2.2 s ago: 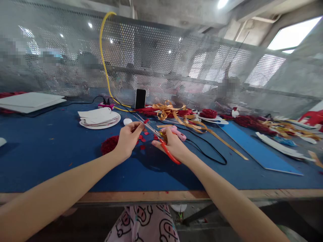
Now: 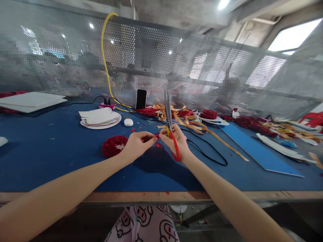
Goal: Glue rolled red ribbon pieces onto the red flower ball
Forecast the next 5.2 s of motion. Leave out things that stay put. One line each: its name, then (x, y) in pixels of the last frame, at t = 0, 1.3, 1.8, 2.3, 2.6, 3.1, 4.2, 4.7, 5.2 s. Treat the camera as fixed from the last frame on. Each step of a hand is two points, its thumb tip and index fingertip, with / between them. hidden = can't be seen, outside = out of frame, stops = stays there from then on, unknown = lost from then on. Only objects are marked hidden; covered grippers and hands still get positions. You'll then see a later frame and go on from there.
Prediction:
red and yellow handled scissors: (170, 128) (163, 138) (163, 138) (168, 133) (169, 129) (171, 128) (160, 138) (161, 139) (166, 132)
red ribbon strip: (156, 136) (147, 124) (147, 124) (156, 137) (156, 136) (157, 136) (147, 124) (144, 125) (151, 129)
left hand: (157, 139)/(156, 140) (147, 127)/(147, 132) (147, 126)/(147, 131) (155, 134)/(152, 129) (159, 139)/(156, 134) (156, 139)/(155, 140) (146, 128)/(145, 130) (145, 128)/(145, 129) (153, 131)/(151, 128)
right hand: (158, 136)/(168, 132) (157, 143)/(163, 133) (157, 143)/(163, 133) (157, 136)/(164, 133) (157, 138)/(166, 132) (159, 135)/(169, 131) (154, 143)/(160, 136) (154, 143)/(161, 138) (157, 135)/(166, 133)

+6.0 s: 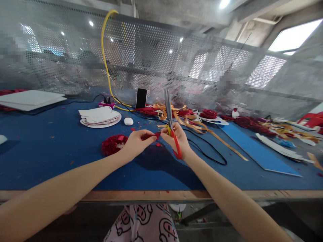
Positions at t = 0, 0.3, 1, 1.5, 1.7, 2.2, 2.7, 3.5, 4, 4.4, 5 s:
red and yellow handled scissors: (171, 127) (167, 133) (161, 137) (161, 139) (161, 138) (169, 128) (173, 127) (168, 131) (161, 137) (161, 138) (168, 131)
red ribbon strip: (157, 135) (147, 122) (148, 122) (147, 122) (145, 125) (156, 135) (158, 135) (149, 123) (146, 121) (148, 123) (151, 129)
left hand: (158, 138)/(155, 139) (148, 125)/(145, 126) (148, 126)/(146, 128) (147, 126)/(146, 127) (148, 125)/(146, 126) (159, 138)/(156, 131) (157, 137)/(156, 136) (149, 128)/(147, 128) (144, 128)/(144, 128) (146, 129)/(145, 128) (154, 133)/(152, 129)
right hand: (160, 134)/(169, 130) (159, 136)/(167, 132) (154, 143)/(161, 135) (154, 143)/(164, 139) (154, 142)/(164, 138) (158, 135)/(166, 131) (161, 132)/(169, 130) (159, 134)/(166, 132) (154, 144)/(162, 138) (153, 144)/(163, 139) (159, 133)/(166, 132)

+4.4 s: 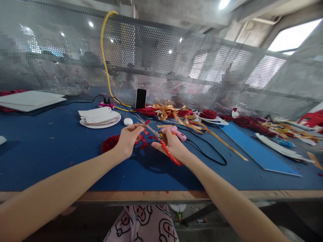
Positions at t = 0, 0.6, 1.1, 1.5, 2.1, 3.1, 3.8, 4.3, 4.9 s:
red and yellow handled scissors: (160, 138) (167, 131) (169, 127) (189, 116) (202, 129) (202, 130) (198, 134) stops
pink hot glue gun: (176, 132) (176, 132) (176, 132) (176, 132) (176, 132) (176, 132) (176, 132) (170, 129) (163, 136)
red ribbon strip: (147, 123) (150, 129) (150, 141) hidden hidden hidden hidden hidden hidden
left hand: (145, 129)/(145, 128) (153, 133)/(151, 129) (151, 147)/(155, 139) (138, 126)/(144, 123) (123, 139)/(123, 136) (141, 141)/(144, 140) (152, 150)/(156, 148) (152, 157)/(156, 148) (151, 157)/(154, 143)
right hand: (153, 144)/(162, 139) (159, 133)/(166, 132) (162, 129)/(171, 131) (181, 117)/(189, 120) (200, 130)/(204, 128) (207, 134)/(203, 128) (172, 136)/(180, 139) (172, 138)/(174, 131) (168, 144)/(174, 141)

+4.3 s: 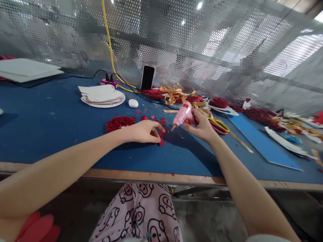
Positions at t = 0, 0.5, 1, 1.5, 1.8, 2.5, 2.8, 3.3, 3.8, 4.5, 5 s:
pink hot glue gun: (183, 114) (174, 122) (172, 123) (174, 122) (174, 121) (171, 124) (170, 124) (171, 124) (171, 122) (179, 124) (175, 126)
small red ribbon piece: hidden hidden hidden hidden hidden hidden hidden hidden hidden (157, 128) (165, 122)
small red ribbon piece: (161, 143) (161, 143) (161, 143) (161, 143) (161, 143) (161, 143) (161, 143) (161, 143) (161, 143) (172, 142) (167, 142)
left hand: (160, 142)/(164, 134) (159, 142)/(161, 127) (160, 142)/(160, 128) (157, 142)/(160, 129) (157, 142)/(159, 130) (157, 142)/(160, 131) (157, 142)/(159, 133) (157, 141)/(157, 132) (157, 141)/(158, 132) (158, 135)/(157, 127) (163, 124)/(158, 116)
right hand: (182, 125)/(185, 117) (177, 130)/(183, 127) (175, 131)/(180, 128) (176, 129)/(183, 127) (176, 129)/(183, 127) (173, 130)/(179, 129) (174, 130)/(179, 130) (175, 129)/(180, 130) (177, 124)/(175, 118) (184, 127)/(182, 120) (179, 132)/(176, 125)

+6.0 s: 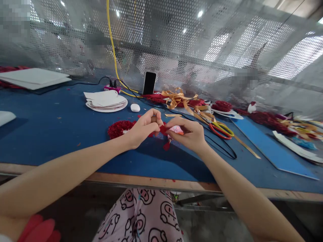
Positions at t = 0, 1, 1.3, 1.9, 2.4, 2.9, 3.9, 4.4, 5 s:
small red ribbon piece: (163, 128) (169, 126) (170, 124) (170, 125) (170, 125) (167, 125) (161, 132) (165, 127) (166, 126)
left hand: (159, 130)/(158, 120) (169, 129)/(161, 116) (171, 128)/(161, 114) (171, 129)/(161, 116) (171, 127)/(160, 113) (167, 127)/(161, 113) (158, 138)/(163, 122) (165, 130)/(162, 116) (164, 126)/(165, 124)
right hand: (168, 133)/(166, 127) (173, 128)/(174, 128) (173, 127)/(175, 128) (173, 127)/(175, 130) (172, 128)/(173, 130) (171, 127)/(173, 126) (165, 134)/(158, 133) (168, 129)/(164, 126) (169, 126)/(167, 127)

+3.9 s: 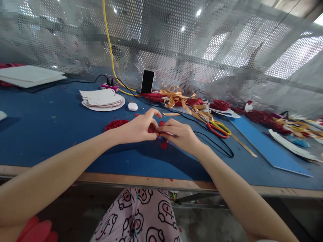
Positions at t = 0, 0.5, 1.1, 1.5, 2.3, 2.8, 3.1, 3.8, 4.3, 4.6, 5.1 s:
red ribbon flower ball: (118, 127) (118, 127) (118, 127) (118, 127) (118, 127) (118, 127) (118, 127) (118, 127) (119, 138) (134, 151) (146, 157)
small red ribbon piece: (158, 131) (162, 126) (163, 125) (164, 125) (156, 116) (158, 115) (162, 122) hidden hidden hidden (161, 125)
small red ribbon piece: (164, 146) (164, 146) (164, 146) (164, 146) (164, 145) (161, 125) hidden hidden hidden hidden hidden
left hand: (156, 137)/(161, 121) (162, 129)/(159, 115) (161, 125)/(162, 123) (166, 126)/(163, 130) (156, 115)/(156, 118) (159, 116)/(158, 120) (162, 121)/(161, 124) (136, 117)/(140, 116) (119, 133)/(120, 129) (135, 143)/(136, 140) (164, 127)/(159, 132)
right hand: (162, 133)/(155, 132) (165, 128)/(161, 125) (166, 125)/(165, 126) (167, 124)/(166, 127) (164, 145)/(164, 146) (165, 125)/(159, 125) (164, 127)/(163, 118) (175, 119)/(173, 121) (178, 114)/(176, 116) (173, 117)/(171, 118) (165, 126)/(164, 128)

